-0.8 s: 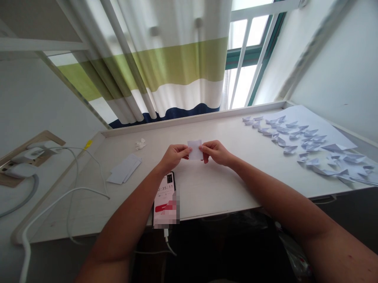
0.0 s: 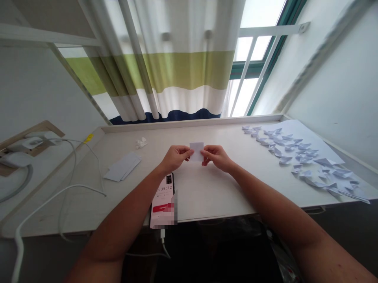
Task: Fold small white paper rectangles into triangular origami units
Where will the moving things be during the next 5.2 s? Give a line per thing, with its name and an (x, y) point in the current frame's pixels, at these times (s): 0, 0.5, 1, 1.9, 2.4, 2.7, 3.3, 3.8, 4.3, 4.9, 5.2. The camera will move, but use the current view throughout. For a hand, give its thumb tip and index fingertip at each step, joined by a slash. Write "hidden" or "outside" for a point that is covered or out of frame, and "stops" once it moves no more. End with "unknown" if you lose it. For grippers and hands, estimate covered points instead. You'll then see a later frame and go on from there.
small white folded paper: (197, 151) (198, 155) (198, 156) (198, 158) (196, 157) (197, 157) (193, 152) (197, 154) (198, 159) (201, 162) (200, 156)
left hand: (197, 152)/(195, 154) (196, 152)/(195, 153) (199, 157)/(197, 148) (201, 155)/(199, 157) (200, 151)/(198, 157) (200, 154)/(198, 156) (195, 148)/(192, 150) (199, 153)/(195, 151) (202, 157)/(198, 154) (204, 160)/(199, 157) (202, 156)/(197, 153)
right hand: (199, 152)/(201, 156) (202, 150)/(200, 153) (201, 151)/(199, 156) (198, 153)/(199, 157) (197, 151)/(200, 156) (197, 152)/(199, 157) (199, 154)/(195, 148) (197, 157)/(194, 152) (197, 154)/(199, 154) (197, 157)/(203, 160) (203, 147)/(200, 155)

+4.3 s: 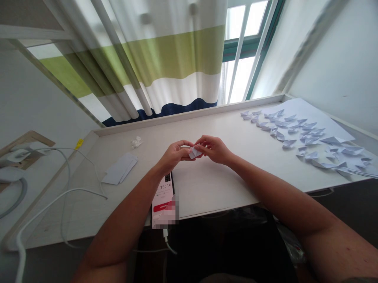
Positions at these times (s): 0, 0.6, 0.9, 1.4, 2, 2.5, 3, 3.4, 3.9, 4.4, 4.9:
small white folded paper: (194, 153) (197, 155) (195, 150) (195, 153) (194, 141) (196, 139) (196, 141) (197, 141) (196, 142) (196, 141) (193, 141)
right hand: (193, 147)/(196, 148) (192, 151)/(200, 153) (198, 140)/(196, 149) (193, 147)/(196, 150) (192, 146)/(192, 147) (192, 143)/(194, 145) (191, 144)/(197, 143) (191, 146)/(198, 136) (194, 146)/(196, 148) (193, 144)/(195, 148) (192, 143)/(195, 149)

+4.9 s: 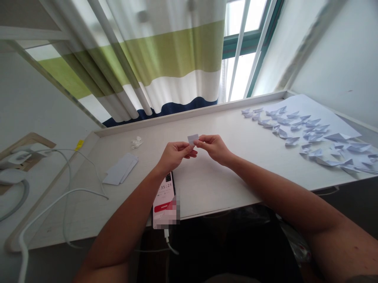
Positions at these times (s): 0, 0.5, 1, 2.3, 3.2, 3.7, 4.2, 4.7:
left hand: (197, 145)/(197, 148) (195, 143)/(196, 147) (197, 144)/(194, 147) (193, 144)/(192, 139) (196, 144)/(192, 143) (196, 145)/(196, 141) (193, 143)/(192, 140) (195, 145)/(197, 140)
right hand: (192, 142)/(195, 148) (193, 143)/(194, 147) (196, 139)/(195, 145) (195, 141)/(190, 136) (188, 146)/(193, 149) (189, 149)/(195, 147) (193, 145)/(187, 144) (194, 141)/(192, 142)

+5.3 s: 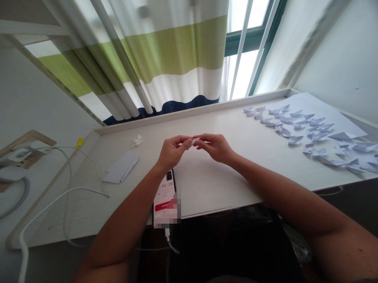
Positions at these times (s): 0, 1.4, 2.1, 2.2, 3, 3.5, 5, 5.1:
left hand: (195, 141)/(195, 139) (198, 144)/(198, 148) (192, 142)/(194, 143) (196, 145)/(198, 141) (195, 142)/(191, 144) (193, 142)/(188, 138) stops
right hand: (194, 142)/(190, 140) (195, 141)/(195, 142) (195, 137)/(199, 144) (193, 139)/(195, 143) (192, 145)/(193, 145) (191, 153)/(189, 146) (192, 146)/(195, 146) (193, 144)/(196, 146)

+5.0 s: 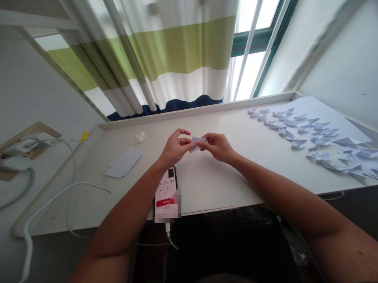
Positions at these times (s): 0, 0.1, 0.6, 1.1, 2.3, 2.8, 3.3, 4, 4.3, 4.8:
left hand: (199, 145)/(190, 136) (200, 146)/(191, 136) (202, 147)/(199, 144) (201, 143)/(199, 146) (197, 142)/(196, 146) (202, 147)/(199, 144) (204, 152)/(199, 147) (203, 146)/(200, 147) (202, 143)/(199, 144) (201, 140)/(196, 141)

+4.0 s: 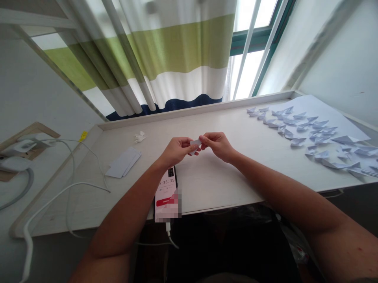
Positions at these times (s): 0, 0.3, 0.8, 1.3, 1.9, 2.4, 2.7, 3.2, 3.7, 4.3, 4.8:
small white folded paper: (196, 144) (194, 142) (194, 139) (196, 141) (196, 143) (193, 138) (194, 134) stops
left hand: (202, 145)/(200, 147) (201, 142)/(198, 143) (200, 139)/(195, 141) (202, 142)/(198, 139) (200, 143)/(198, 142) (198, 141)/(189, 136) (193, 137)/(185, 135) (192, 136)/(191, 131) (193, 135)/(190, 137) (193, 136)/(189, 136) (193, 135)/(187, 132)
right hand: (198, 137)/(199, 145) (198, 140)/(198, 139) (197, 139)/(198, 140) (196, 141)/(197, 136) (198, 140)/(197, 142) (199, 139)/(199, 141) (200, 136)/(198, 139) (198, 140)/(194, 135) (196, 141)/(193, 137) (200, 136)/(198, 135) (201, 137)/(199, 135)

